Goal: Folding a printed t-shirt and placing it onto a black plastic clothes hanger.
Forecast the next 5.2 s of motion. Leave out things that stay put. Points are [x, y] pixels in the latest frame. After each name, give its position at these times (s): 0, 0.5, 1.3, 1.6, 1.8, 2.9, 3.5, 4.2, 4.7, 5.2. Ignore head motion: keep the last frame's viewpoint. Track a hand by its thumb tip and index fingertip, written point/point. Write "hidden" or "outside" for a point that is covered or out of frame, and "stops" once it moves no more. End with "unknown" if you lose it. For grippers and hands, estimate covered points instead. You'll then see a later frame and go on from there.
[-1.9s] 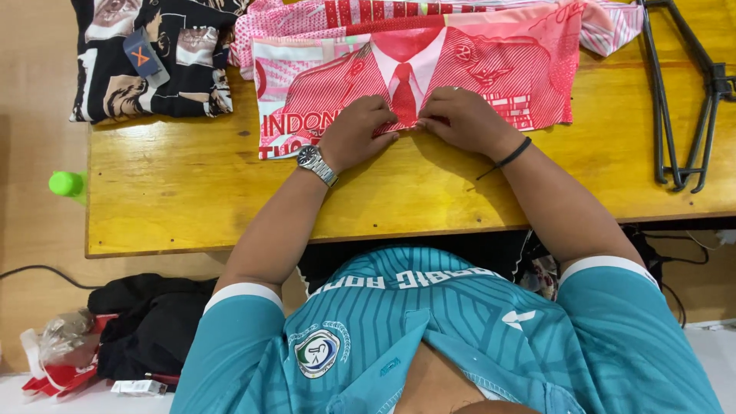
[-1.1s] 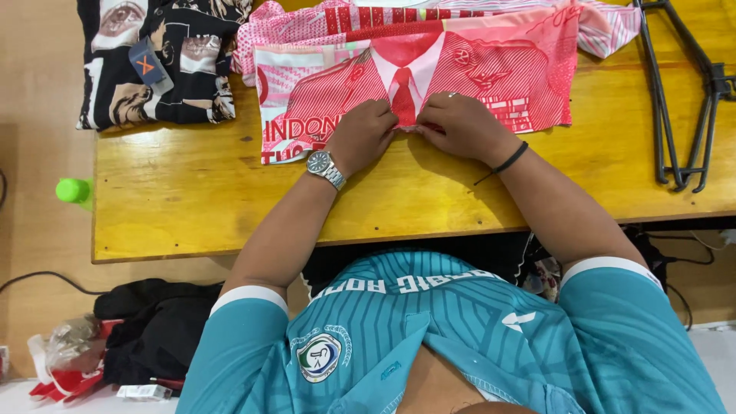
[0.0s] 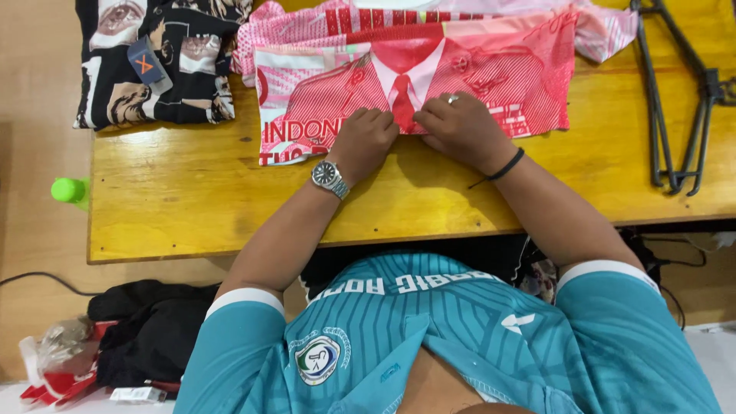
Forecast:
pink banknote-print t-shirt: [412, 72] [409, 71] [413, 70] [412, 74] [412, 72] [411, 67] [407, 73] [410, 57] stops
left hand: [397, 130]/[391, 131] [399, 125]/[393, 129] [403, 129]/[399, 130] [405, 131]/[400, 132] [408, 128]/[400, 133] [405, 130]/[405, 125] [374, 119]/[377, 118] [314, 88]/[318, 79] [296, 94]/[303, 86] [320, 100]/[324, 104]
right hand: [418, 130]/[424, 120] [418, 123]/[429, 129] [418, 124]/[424, 126] [417, 125]/[422, 126] [418, 125]/[422, 128] [418, 124]/[420, 128] [430, 124]/[430, 114] [493, 77]/[491, 66] [526, 69]/[522, 63] [505, 75]/[504, 77]

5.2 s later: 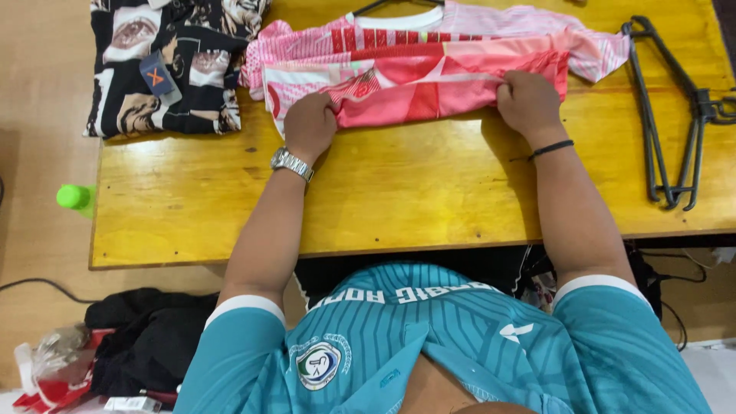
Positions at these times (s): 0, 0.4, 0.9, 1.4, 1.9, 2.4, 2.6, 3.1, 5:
pink banknote-print t-shirt: [416, 72] [414, 69] [413, 69] [415, 71] [419, 67] [412, 71] [409, 71] [411, 86] [421, 177]
left hand: [325, 110]/[329, 113] [325, 110]/[330, 110] [334, 109]/[330, 112] [346, 109]/[330, 119] [330, 89]/[311, 113] [329, 93]/[313, 114] [335, 93]/[322, 117] [332, 132]/[296, 136] [207, 246]/[221, 235]
right hand: [506, 86]/[505, 88] [505, 84]/[504, 86] [504, 85]/[503, 89] [505, 88]/[505, 91] [540, 66]/[536, 74] [500, 92]/[499, 100] [487, 98]/[489, 106] [509, 125]/[537, 110] [681, 174]/[699, 183]

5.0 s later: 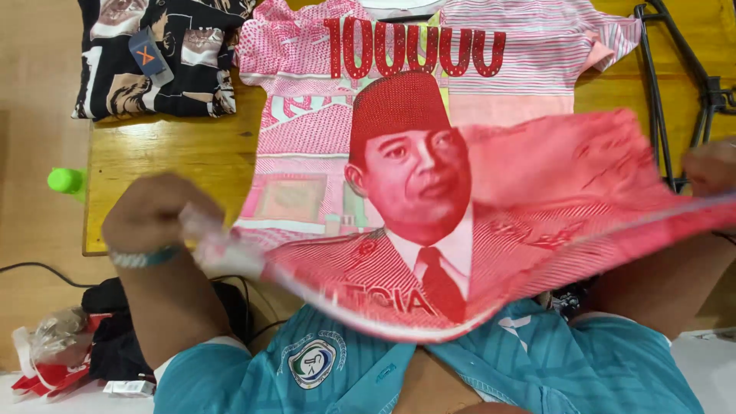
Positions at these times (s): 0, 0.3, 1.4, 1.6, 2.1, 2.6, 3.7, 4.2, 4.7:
pink banknote-print t-shirt: [420, 167] [422, 128] [414, 151] [413, 148] [409, 170] [409, 172] [406, 172] [412, 177] [403, 168]
black plastic hanger: [405, 17] [405, 17] [399, 5] outside [403, 31] [403, 31] [399, 25] [399, 31] [394, 19]
left hand: [195, 236]/[211, 224] [264, 132]/[258, 124] [327, 143]/[314, 108] [327, 143]/[313, 101] [327, 184]/[313, 143] [304, 138]/[290, 107] [375, 92]/[358, 48] [404, 130]/[405, 95] [396, 117]/[399, 79]
right hand: [681, 169]/[699, 178] [581, 113]/[594, 121] [514, 124]/[525, 90] [497, 131]/[511, 89] [492, 169]/[505, 127] [549, 115]/[578, 75] [439, 80]/[456, 29] [436, 86]/[444, 37] [423, 93]/[415, 58]

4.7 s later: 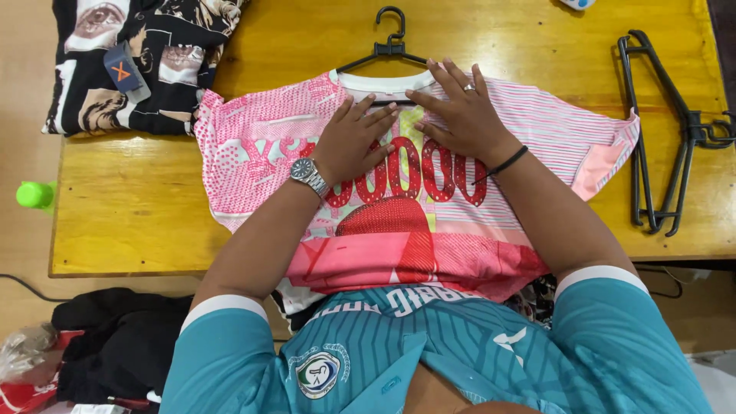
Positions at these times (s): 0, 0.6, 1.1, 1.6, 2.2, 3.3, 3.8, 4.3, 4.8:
left hand: [390, 146]/[394, 110] [390, 148]/[395, 115] [391, 148]/[394, 113] [388, 148]/[395, 113] [390, 148]/[395, 114] [391, 146]/[396, 111] [382, 131]/[385, 112] [382, 120]/[377, 119] [376, 116]/[380, 115]
right hand: [417, 125]/[410, 91] [409, 134]/[407, 90] [404, 135]/[403, 92] [405, 133]/[409, 78] [409, 130]/[407, 87] [407, 129]/[403, 83] [408, 131]/[400, 92] [408, 129]/[402, 105] [411, 113]/[402, 103]

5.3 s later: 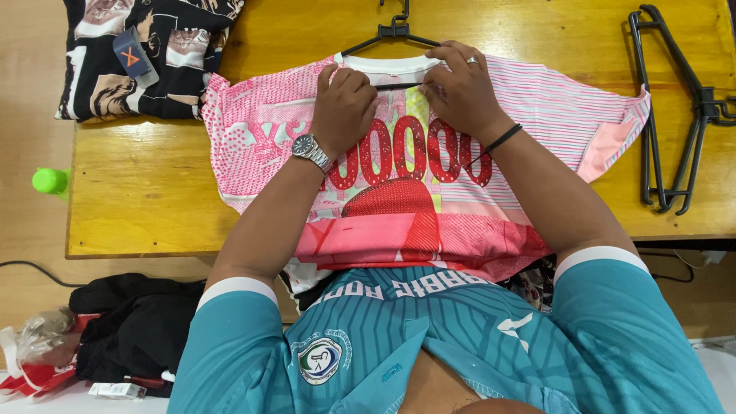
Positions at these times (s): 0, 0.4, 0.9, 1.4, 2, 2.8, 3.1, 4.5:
black plastic hanger: [393, 37] [393, 36] [393, 37] [393, 39] [388, 44] [389, 43] [391, 45] [390, 58]

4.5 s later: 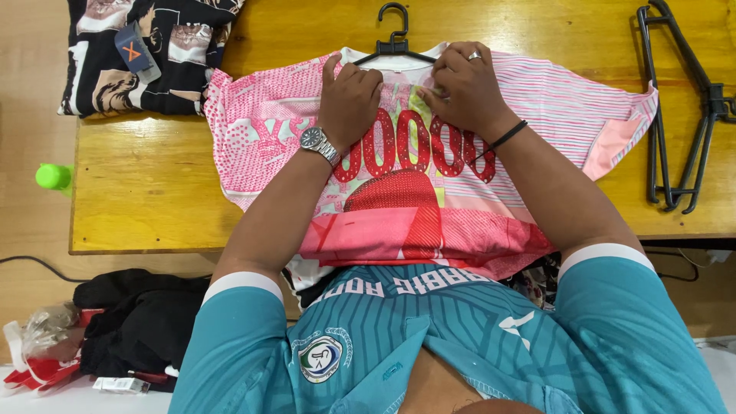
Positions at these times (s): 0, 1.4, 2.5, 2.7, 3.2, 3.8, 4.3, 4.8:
black plastic hanger: [392, 52] [396, 55] [395, 56] [395, 55] [394, 74] [396, 82] [397, 86] [396, 89]
left hand: [382, 79]/[379, 80] [384, 88]/[373, 57] [378, 93]/[369, 66] [379, 92]/[368, 64] [382, 93]/[372, 65] [386, 98]/[381, 71] [390, 104]/[386, 74] [393, 103]/[387, 75]
right hand: [421, 89]/[441, 92] [426, 88]/[434, 62] [422, 92]/[430, 60] [424, 92]/[434, 56] [421, 95]/[432, 76] [418, 100]/[428, 83] [413, 105]/[423, 85] [410, 108]/[418, 89]

